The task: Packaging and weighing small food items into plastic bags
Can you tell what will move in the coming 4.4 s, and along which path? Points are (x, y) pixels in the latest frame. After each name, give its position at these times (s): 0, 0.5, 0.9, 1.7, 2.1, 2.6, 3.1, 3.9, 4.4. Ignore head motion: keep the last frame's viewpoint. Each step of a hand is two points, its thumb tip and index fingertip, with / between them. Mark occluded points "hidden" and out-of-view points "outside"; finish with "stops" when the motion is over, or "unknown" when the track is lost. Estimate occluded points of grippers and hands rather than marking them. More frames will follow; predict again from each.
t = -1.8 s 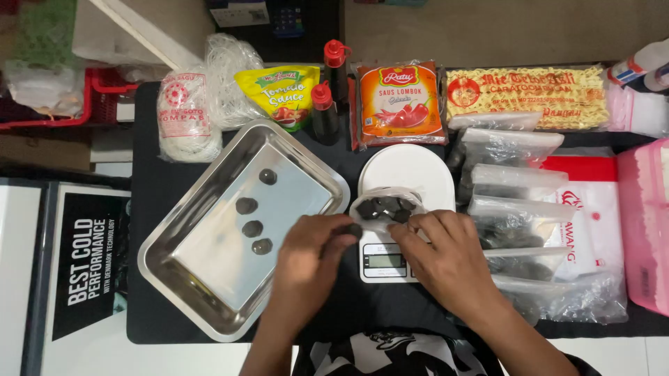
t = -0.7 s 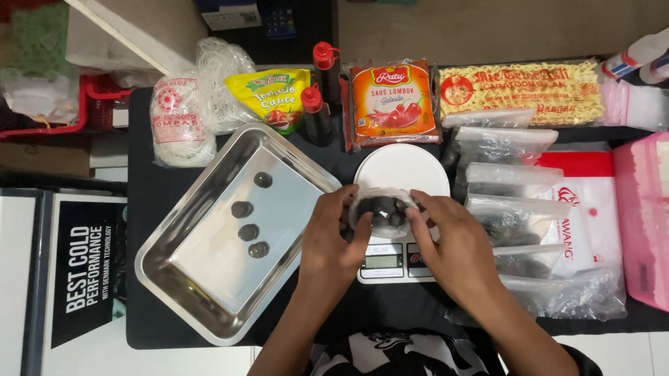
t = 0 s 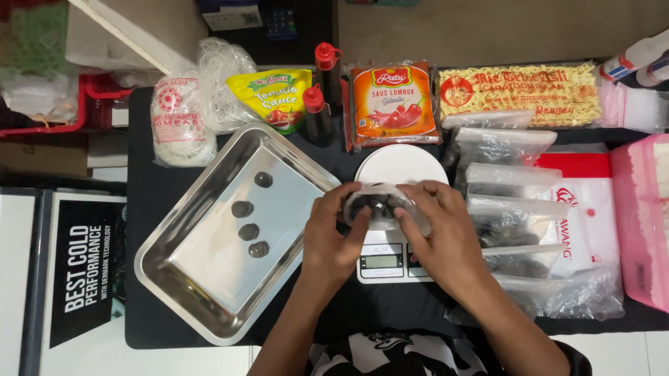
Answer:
clear plastic bag of dark balls: (380, 207) (378, 208) (393, 216) (397, 209) (398, 211) (396, 212) (395, 212) (399, 212) (398, 216)
small dark food ball: (249, 232) (249, 232) (249, 232) (249, 232) (249, 232) (249, 232) (300, 214) hidden hidden
left hand: (363, 211)/(355, 185) (363, 207)/(356, 189) (383, 212)/(382, 195) (378, 208)/(382, 188) (376, 206)/(380, 188) (250, 234)/(231, 223) (295, 231)/(291, 208) (400, 241)/(378, 185) (390, 239)/(378, 188)
right hand: (401, 210)/(400, 186) (397, 209)/(402, 187) (412, 221)/(415, 193) (408, 209)/(417, 182) (423, 220)/(428, 193) (427, 226)/(431, 200) (427, 232)/(430, 202) (429, 231)/(429, 196) (432, 236)/(422, 197)

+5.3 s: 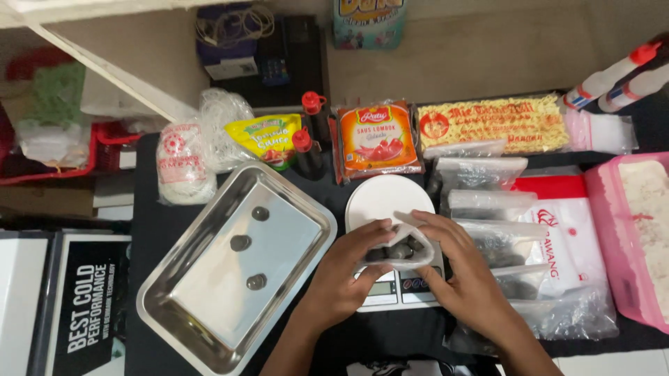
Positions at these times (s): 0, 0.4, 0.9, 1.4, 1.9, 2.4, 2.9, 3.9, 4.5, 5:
clear plastic bag of dark balls: (398, 249) (390, 236) (392, 238) (399, 244) (392, 225) (396, 244) (397, 248) (399, 242) (396, 241) (401, 250)
left hand: (391, 268)/(393, 235) (385, 259)/(369, 211) (385, 255)/(375, 217) (380, 247)/(379, 225) (367, 240)/(354, 211) (370, 251)/(375, 246) (392, 263)/(382, 254) (371, 250)/(363, 243) (358, 242)/(369, 235) (377, 258)/(369, 251)
right hand: (418, 264)/(413, 228) (419, 249)/(412, 217) (415, 252)/(412, 226) (412, 268)/(417, 227) (422, 246)/(424, 208) (428, 244)/(418, 231) (406, 269)/(411, 227) (427, 248)/(436, 240) (452, 231)/(424, 230) (423, 256)/(433, 250)

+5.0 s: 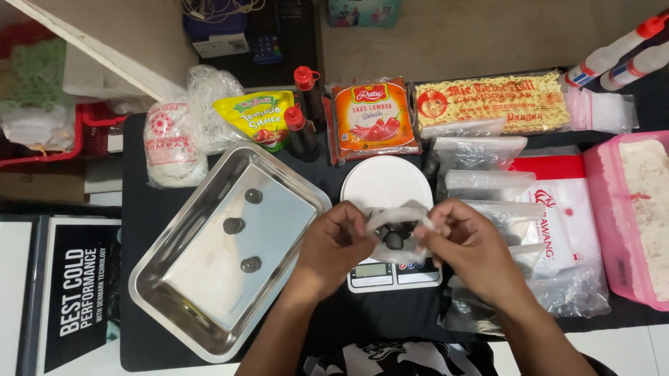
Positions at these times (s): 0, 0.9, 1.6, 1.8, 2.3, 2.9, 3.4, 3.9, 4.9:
clear plastic bag of dark balls: (397, 232) (403, 229) (388, 225) (389, 223) (394, 217) (395, 215) (396, 210) (396, 217) (396, 224)
left hand: (373, 240)/(364, 233) (410, 274)/(413, 217) (392, 255)/(388, 228) (393, 257)/(386, 228) (383, 257)/(381, 221) (380, 239)/(376, 204) (395, 250)/(372, 194) (388, 239)/(383, 207) (360, 216)/(378, 207)
right hand: (420, 238)/(430, 231) (445, 266)/(430, 196) (398, 269)/(404, 216) (404, 260)/(407, 204) (408, 253)/(408, 207) (419, 246)/(409, 203) (429, 237)/(417, 200) (432, 222)/(420, 199) (440, 207)/(422, 205)

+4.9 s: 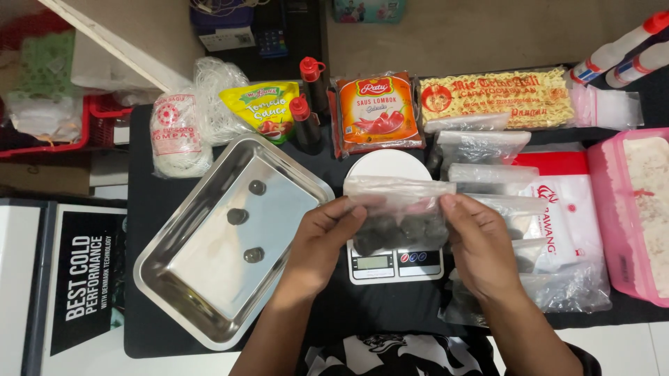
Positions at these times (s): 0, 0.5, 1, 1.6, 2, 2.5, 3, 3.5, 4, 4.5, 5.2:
clear plastic bag of dark balls: (398, 214) (403, 217) (399, 213) (407, 197) (396, 213) (391, 208) (394, 206) (391, 200) (395, 208) (408, 214) (409, 202)
small dark food ball: (253, 255) (253, 255) (253, 255) (253, 255) (253, 255) (253, 255) (265, 253) (404, 230) (400, 224) hidden hidden
left hand: (362, 206)/(380, 198) (389, 241)/(387, 208) (379, 234)/(380, 213) (360, 201)/(376, 194) (355, 232)/(370, 229) (325, 248)/(344, 223) (262, 256)/(258, 248) (406, 240)/(398, 224) (376, 218)/(375, 212) (385, 260)/(373, 187) (395, 236)/(379, 179)
right hand: (442, 199)/(424, 196) (461, 195)/(442, 193) (426, 221)/(417, 205) (448, 203)/(441, 192) (444, 232)/(425, 229) (417, 237)/(414, 227) (425, 225)/(420, 215) (414, 216)/(415, 212) (417, 213)/(422, 201) (439, 197)/(430, 197) (413, 236)/(434, 161)

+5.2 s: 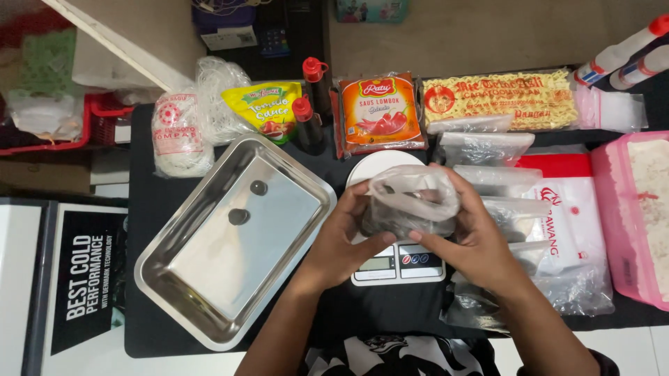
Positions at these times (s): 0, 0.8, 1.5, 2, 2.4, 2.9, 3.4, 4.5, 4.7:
clear plastic bag of dark balls: (411, 204) (409, 201) (408, 205) (396, 212) (396, 220) (410, 215) (408, 212) (393, 215) (396, 222)
left hand: (397, 237)/(381, 180) (401, 224)/(400, 179) (412, 236)/(403, 199) (403, 241)/(396, 206) (400, 222)/(394, 201) (394, 229)/(401, 201) (384, 236)/(386, 206) (371, 220)/(373, 203) (369, 220)/(352, 207)
right hand: (415, 237)/(436, 163) (411, 235)/(423, 158) (424, 232)/(426, 191) (417, 244)/(408, 197) (417, 215)/(411, 184) (457, 192)/(444, 196) (451, 197)/(439, 197) (434, 213)/(432, 194) (441, 234)/(449, 226)

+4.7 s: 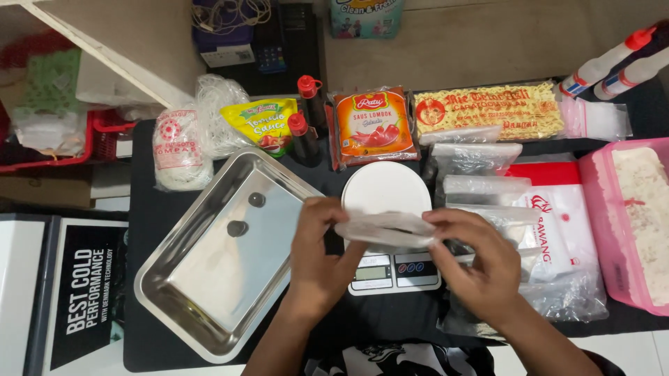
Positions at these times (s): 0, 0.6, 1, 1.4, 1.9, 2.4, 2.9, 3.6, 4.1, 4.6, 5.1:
clear plastic bag of dark balls: (387, 231) (398, 268) (401, 292) (397, 238) (408, 253) (414, 194) (396, 210) (394, 227) (394, 231) stops
left hand: (361, 230)/(345, 217) (376, 260)/(381, 252) (354, 317)/(354, 305) (376, 253)/(364, 243) (375, 254)/(372, 260) (364, 210)/(361, 210) (343, 224)/(345, 220) (375, 278)/(379, 258) (384, 291)/(386, 273) (372, 283)/(363, 286) (381, 270)/(364, 280)
right hand: (431, 242)/(437, 234) (437, 281)/(432, 277) (434, 302)/(429, 283) (441, 243)/(446, 234) (460, 244)/(446, 249) (492, 188)/(472, 197) (451, 253)/(442, 249) (418, 279)/(408, 264) (408, 299)/(405, 284) (435, 277)/(450, 296) (422, 272)/(434, 260)

